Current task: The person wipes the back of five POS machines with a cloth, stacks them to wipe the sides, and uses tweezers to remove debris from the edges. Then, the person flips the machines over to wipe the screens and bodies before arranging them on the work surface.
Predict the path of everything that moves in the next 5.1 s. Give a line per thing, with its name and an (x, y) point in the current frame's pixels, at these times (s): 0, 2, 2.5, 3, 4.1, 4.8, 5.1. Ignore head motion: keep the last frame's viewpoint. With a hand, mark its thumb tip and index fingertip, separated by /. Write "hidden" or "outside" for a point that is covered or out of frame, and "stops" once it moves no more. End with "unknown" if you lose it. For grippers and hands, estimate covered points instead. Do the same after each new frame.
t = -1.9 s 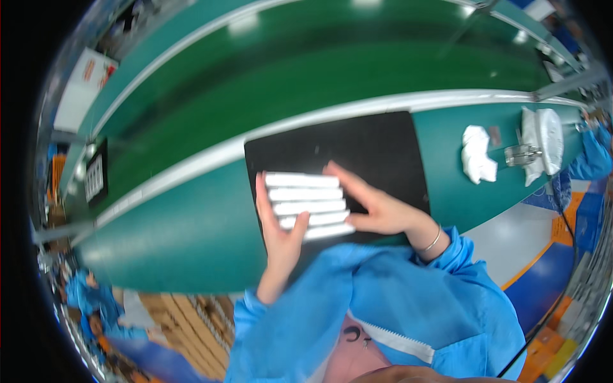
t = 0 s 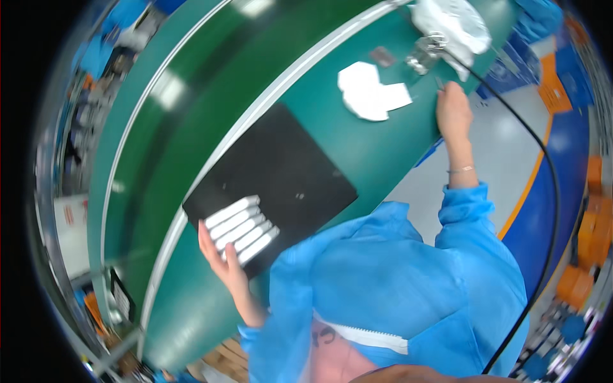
white cloth: (369, 92) (369, 92) (369, 92) (369, 92) (369, 92) (461, 73) (453, 52)
metal tweezers: (440, 86) (290, 223) (290, 221) (290, 222) (454, 64) (439, 73) (439, 73)
left hand: (229, 243)/(203, 224) (247, 238)/(218, 216) (247, 238)/(218, 216) (247, 238)/(218, 216) (235, 239)/(212, 219) unknown
right hand: (439, 94)/(447, 88) (296, 226)/(280, 222) (295, 224)/(280, 221) (295, 225)/(279, 222) (458, 69)/(457, 58) (462, 53)/(460, 46) (455, 41)/(451, 33)

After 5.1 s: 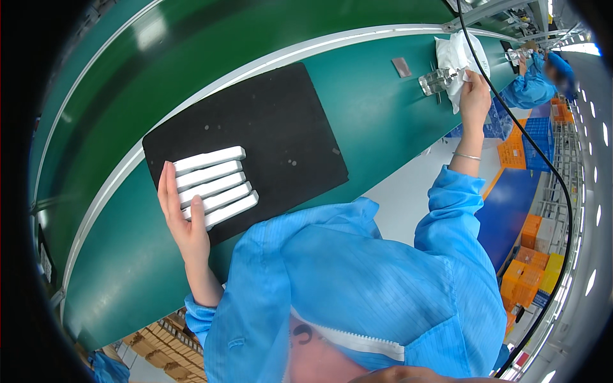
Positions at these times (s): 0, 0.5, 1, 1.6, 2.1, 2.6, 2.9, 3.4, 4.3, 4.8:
white POS machine: (209, 159) (215, 151) (215, 154) (210, 148) (200, 174) (188, 186) (181, 192) (216, 189) (188, 207) (187, 216)
white POS machine: (209, 173) (215, 168) (215, 171) (216, 163) (209, 189) (200, 196) (193, 198) (224, 172) (219, 185) (212, 192)
white POS machine: (212, 188) (216, 186) (211, 191) (217, 183) (208, 208) (209, 211) (200, 204) (239, 167) stops
white POS machine: (217, 200) (224, 197) (223, 201) (229, 196) (220, 219) (221, 222) (216, 209) (260, 158) (261, 136) (276, 130)
white POS machine: (225, 212) (238, 207) (237, 213) (243, 206) (233, 230) (235, 233) (232, 214) (288, 119) (293, 106) (304, 110)
white cloth: (460, 86) (405, 86) (264, 186) (379, 75) stops
left hand: (194, 197)/(173, 165) (208, 193)/(182, 159) (212, 194)/(185, 159) (178, 201)/(174, 162) (212, 257)/(165, 175) (226, 252)/(167, 209) (237, 242)/(166, 216) (258, 235)/(197, 203) (254, 217)/(209, 145) (231, 240)/(188, 177)
right hand: (465, 79)/(464, 71) (414, 90)/(407, 78) (277, 199)/(259, 194) (269, 204)/(239, 127) (246, 228)/(196, 150) (267, 187)/(257, 156) (247, 224)/(239, 168) (292, 94)/(283, 86) (277, 166)/(230, 114) (313, 112)/(309, 65)

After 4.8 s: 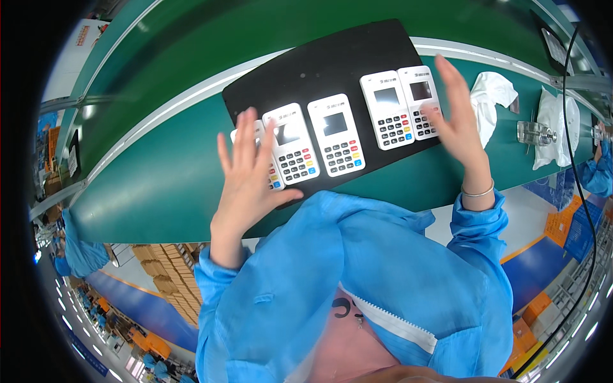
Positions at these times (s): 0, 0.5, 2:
white POS machine: (257, 158) (262, 147) (126, 84)
white POS machine: (291, 144) (299, 137) (137, 76)
white POS machine: (336, 135) (336, 135) (147, 64)
white POS machine: (387, 110) (387, 110) (166, 51)
white POS machine: (420, 102) (420, 102) (185, 40)
black mat: (330, 105) (327, 111) (169, 52)
left hand: (290, 196)/(275, 121) (280, 186)/(236, 146) (174, 91)/(148, 87)
right hand: (421, 110)/(434, 65) (433, 113)/(422, 89) (264, 188)/(252, 184)

